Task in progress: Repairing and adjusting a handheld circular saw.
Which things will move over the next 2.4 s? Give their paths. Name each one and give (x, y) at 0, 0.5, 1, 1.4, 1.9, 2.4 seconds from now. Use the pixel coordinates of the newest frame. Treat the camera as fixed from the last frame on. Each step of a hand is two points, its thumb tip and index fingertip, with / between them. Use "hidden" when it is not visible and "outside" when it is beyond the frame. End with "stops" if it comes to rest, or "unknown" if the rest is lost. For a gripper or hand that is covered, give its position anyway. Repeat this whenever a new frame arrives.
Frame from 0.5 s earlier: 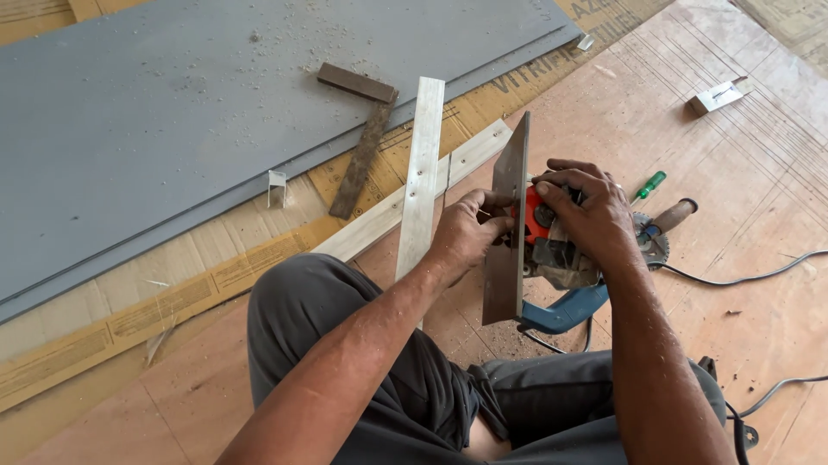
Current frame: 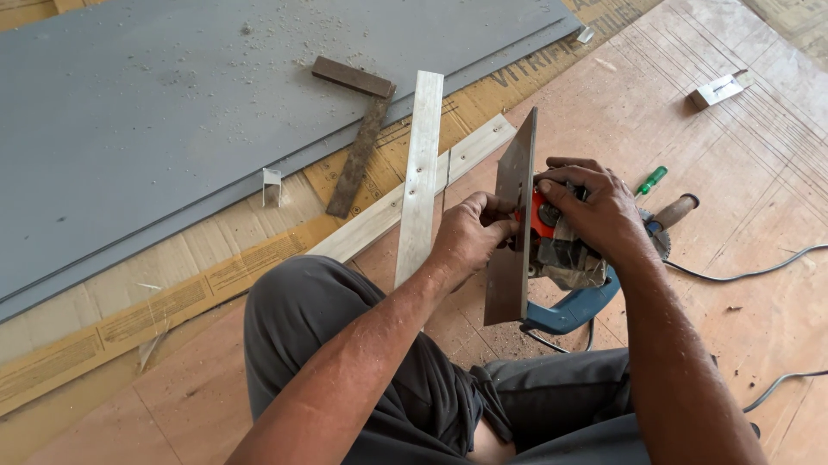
left hand: (516, 225)/(512, 213) (513, 221)/(510, 212) (513, 214)/(510, 208) (513, 143)/(507, 127) (540, 135)/(532, 122) (536, 135)/(530, 124)

